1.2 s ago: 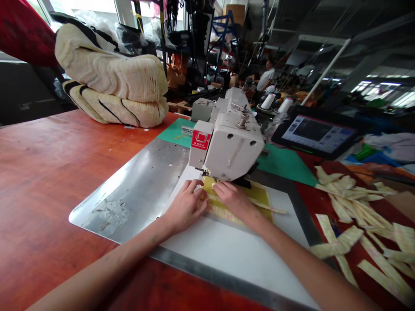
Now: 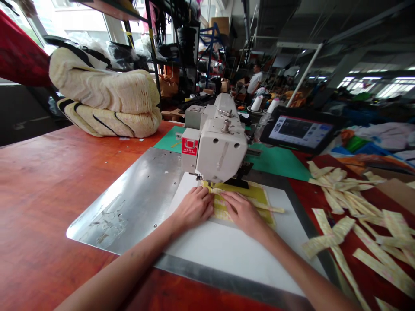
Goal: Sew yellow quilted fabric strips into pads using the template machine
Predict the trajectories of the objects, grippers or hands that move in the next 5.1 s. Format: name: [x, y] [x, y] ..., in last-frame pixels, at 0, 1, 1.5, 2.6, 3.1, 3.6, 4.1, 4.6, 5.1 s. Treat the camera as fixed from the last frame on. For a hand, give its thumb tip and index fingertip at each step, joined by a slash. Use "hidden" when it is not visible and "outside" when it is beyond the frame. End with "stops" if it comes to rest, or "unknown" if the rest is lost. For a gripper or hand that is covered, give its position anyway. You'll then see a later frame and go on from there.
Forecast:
yellow quilted fabric strip: [250, 201] [251, 202] [243, 199] [196, 188] [197, 187] [198, 188] [198, 189] [202, 189] [199, 184]
left hand: [212, 203]/[212, 201] [210, 205]/[211, 204] [210, 205]/[210, 208] [203, 197]/[201, 196] [204, 198]/[202, 202] [203, 200]/[201, 200] [206, 201]/[203, 202] [224, 216]/[221, 217] [210, 196]/[209, 197]
right hand: [227, 202]/[219, 193] [229, 204]/[221, 194] [247, 204]/[244, 201] [205, 196]/[204, 194] [207, 199]/[205, 199] [207, 198]/[205, 199] [208, 198]/[206, 199] [235, 187]/[232, 184] [230, 187]/[226, 187]

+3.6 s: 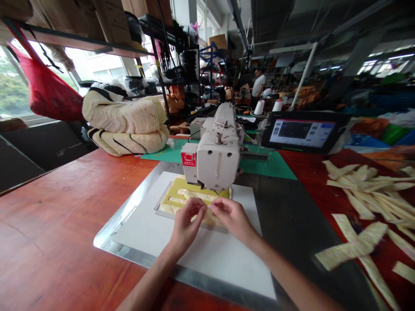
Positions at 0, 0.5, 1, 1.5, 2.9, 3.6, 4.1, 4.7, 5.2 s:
yellow quilted fabric strip: [201, 197] [202, 198] [206, 198] [203, 193] [203, 194] [204, 194] [203, 194] [203, 193] [207, 190]
left hand: [206, 208]/[205, 208] [209, 209]/[208, 210] [230, 224]/[228, 226] [216, 204]/[215, 206] [212, 204]/[220, 204] [213, 205]/[221, 203] [211, 208]/[220, 202] [212, 207]/[219, 202] [214, 204]/[217, 200]
right hand: [210, 207]/[210, 208] [211, 206]/[211, 207] [237, 194]/[235, 191] [232, 194]/[229, 195] [226, 210]/[220, 207] [227, 207]/[219, 203] [227, 208]/[218, 203] [230, 208]/[219, 202] [233, 205]/[223, 199]

